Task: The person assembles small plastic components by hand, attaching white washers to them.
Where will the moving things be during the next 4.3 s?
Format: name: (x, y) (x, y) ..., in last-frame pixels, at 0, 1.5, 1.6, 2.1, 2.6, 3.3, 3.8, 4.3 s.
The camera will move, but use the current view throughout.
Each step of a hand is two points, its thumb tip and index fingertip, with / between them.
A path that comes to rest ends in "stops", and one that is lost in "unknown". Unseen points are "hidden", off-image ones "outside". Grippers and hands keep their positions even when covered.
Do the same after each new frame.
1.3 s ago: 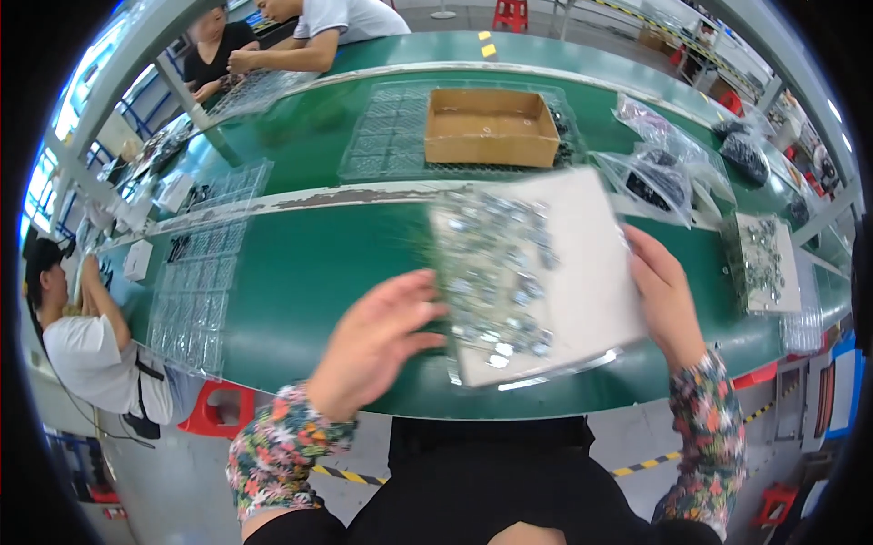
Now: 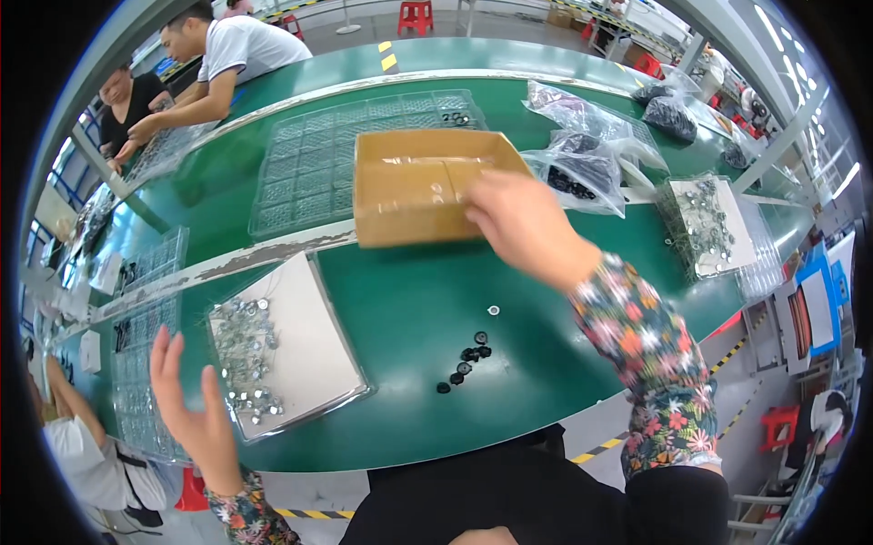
shallow cardboard box of white washers: (434, 185) (569, 235) (569, 235) (569, 235) (569, 235) (569, 235) (569, 235) (583, 263)
small round silver part with thin wire: hidden (681, 325) (681, 326) (682, 324) (557, 318) (451, 327) (481, 333) (466, 334)
left hand: (214, 370)/(188, 335) (452, 369)/(466, 346) (457, 369)/(468, 346) (403, 385)/(400, 351) (377, 386)/(363, 354) (456, 346)/(448, 309) (456, 335)/(459, 323) (475, 340)/(476, 330)
right hand: (487, 215)/(490, 207) (691, 330)/(700, 319) (689, 335)/(694, 327) (692, 326)/(694, 322) (572, 318)/(573, 300) (473, 330)/(470, 311) (556, 295)/(557, 268) (572, 317)/(581, 304)

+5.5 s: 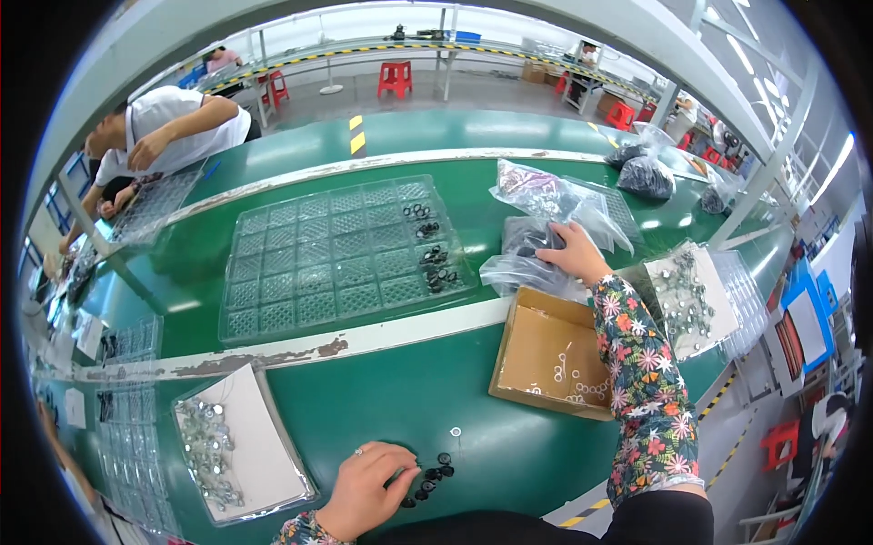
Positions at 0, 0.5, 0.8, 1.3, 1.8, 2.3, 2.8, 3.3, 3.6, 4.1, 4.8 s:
shallow cardboard box of white washers: (559, 354) (559, 354) (567, 345) (554, 351) (542, 365) stops
small round silver part with thin wire: hidden hidden hidden (415, 458) (415, 460) (411, 463) (416, 457) (416, 460) (420, 460) (422, 466) (391, 449)
left hand: (419, 472)/(417, 467) (412, 473)/(409, 468) (418, 472)/(416, 469) (416, 459)/(411, 457) (413, 458)/(416, 450) (411, 467)/(418, 452) (409, 459)/(412, 450) (411, 458)/(413, 455) (416, 460)/(418, 457) (416, 463)/(422, 458) (383, 450)/(393, 439)
right hand: (543, 255)/(557, 223) (554, 358)/(565, 343) (558, 395)/(569, 392) (543, 388)/(543, 376) (436, 465)/(427, 451) (431, 467)/(430, 459) (434, 460)/(434, 458) (435, 462)/(436, 459) (440, 465)/(434, 463) (443, 459)/(443, 458) (555, 349)/(559, 348)

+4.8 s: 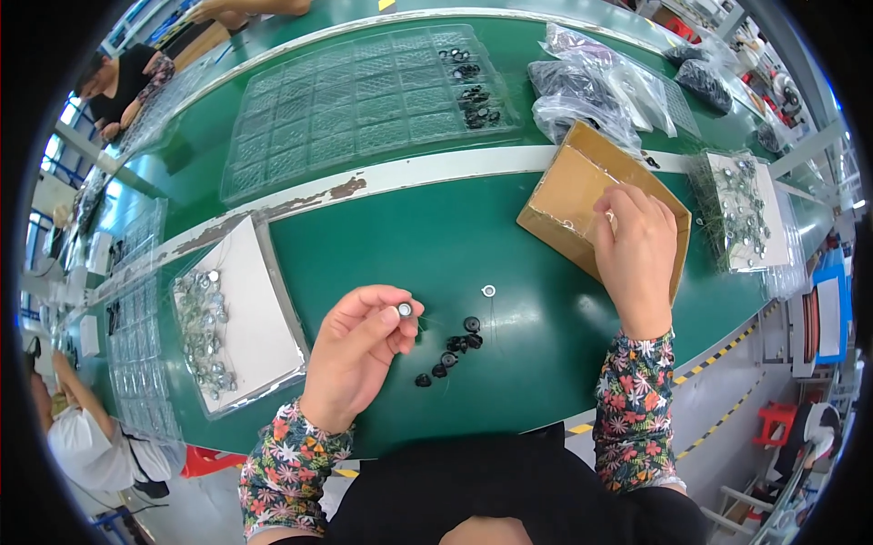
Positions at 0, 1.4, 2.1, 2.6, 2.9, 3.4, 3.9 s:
small round silver part with thin wire: (405, 309) (441, 338) (438, 339) (445, 347) (442, 346) (441, 344) (531, 277)
left hand: (395, 311)/(409, 297) (440, 356)/(439, 324) (440, 353)/(441, 333) (447, 359)/(447, 336) (443, 358)/(443, 337) (439, 351)/(443, 328) (467, 365)/(466, 324)
right hand: (613, 212)/(619, 213) (469, 340)/(458, 325) (471, 359)/(477, 323) (467, 347)/(466, 335) (461, 347)/(461, 333) (458, 343)/(458, 331) (536, 288)/(541, 271)

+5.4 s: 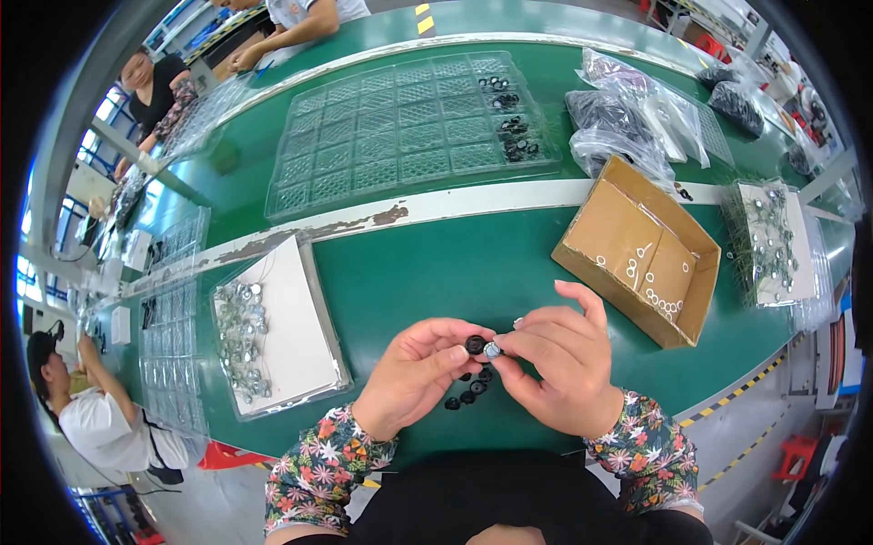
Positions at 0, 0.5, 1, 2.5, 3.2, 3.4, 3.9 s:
small round silver part with thin wire: (491, 350) (488, 350) (486, 351) (491, 364) (491, 373) (489, 374) (476, 346)
round black plastic cap: (475, 345) (480, 347) (483, 350) (490, 364) (491, 373) (489, 374) (476, 346)
left hand: (463, 351)/(480, 328) (466, 351)/(487, 330) (471, 353)/(489, 332) (482, 369)/(502, 350) (486, 380)/(500, 358) (487, 384)/(496, 362) (461, 346)/(485, 329)
right hand: (512, 356)/(513, 343) (510, 356)/(511, 343) (509, 359)/(510, 346) (508, 366)/(521, 356) (502, 381)/(507, 361) (502, 378)/(509, 359) (498, 360)/(502, 331)

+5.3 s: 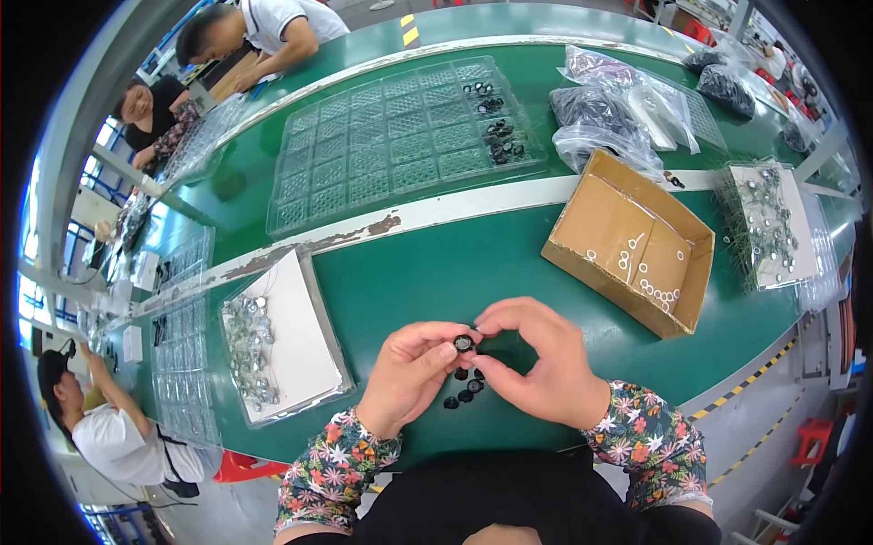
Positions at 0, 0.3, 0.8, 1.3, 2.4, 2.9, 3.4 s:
small round silver part with thin wire: (464, 343) (472, 351) (477, 350) (458, 331) (439, 320) (420, 310) (427, 318)
round black plastic cap: (464, 343) (472, 351) (477, 350) (458, 331) (437, 320) (420, 310) (427, 318)
left hand: (453, 347)/(468, 327) (467, 360)/(480, 339) (470, 360)/(481, 341) (448, 336)/(464, 312) (426, 324)/(442, 302) (410, 315)/(424, 292) (440, 329)/(439, 303)
right hand: (488, 355)/(499, 331) (484, 354)/(499, 337) (485, 353)/(496, 344) (484, 346)/(494, 332) (523, 332)/(526, 328) (549, 305)/(552, 302) (511, 332)/(518, 323)

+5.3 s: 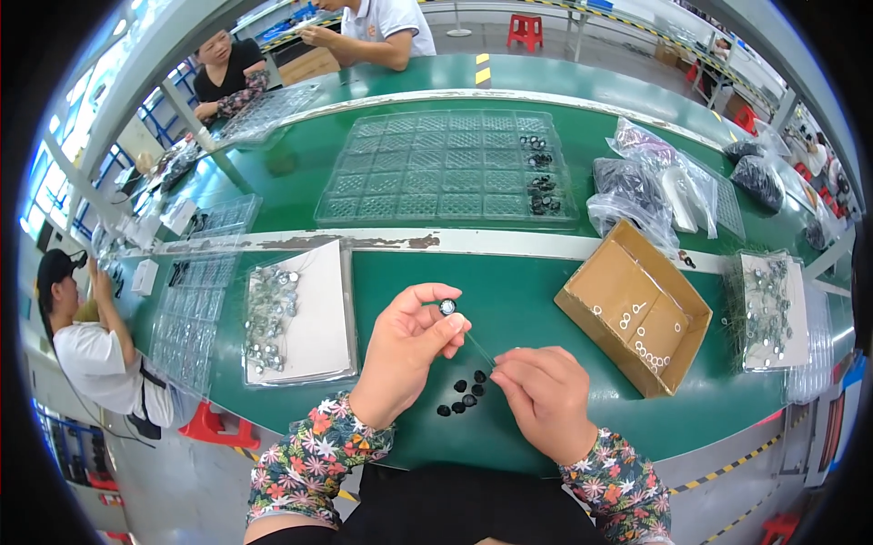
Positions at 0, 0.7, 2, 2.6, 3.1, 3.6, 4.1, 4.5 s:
small round silver part with thin wire: (447, 307) (503, 127) (514, 125) (510, 123) hidden hidden hidden hidden
round black plastic cap: (447, 307) (503, 127) (514, 125) (510, 123) hidden hidden hidden hidden
left hand: (462, 319)/(462, 293) (516, 125)/(510, 125) (533, 129)/(521, 125) (529, 129)/(523, 125) (520, 115)/(518, 107) (470, 311)/(499, 272) (466, 378)/(476, 363) (460, 373)/(468, 355)
right hand: (507, 375)/(512, 371) (489, 401)/(494, 391) (492, 400)/(501, 389) (491, 400)/(499, 392) (496, 392)/(498, 382) (539, 338)/(532, 328) (521, 365)/(531, 349) (512, 359)/(519, 351)

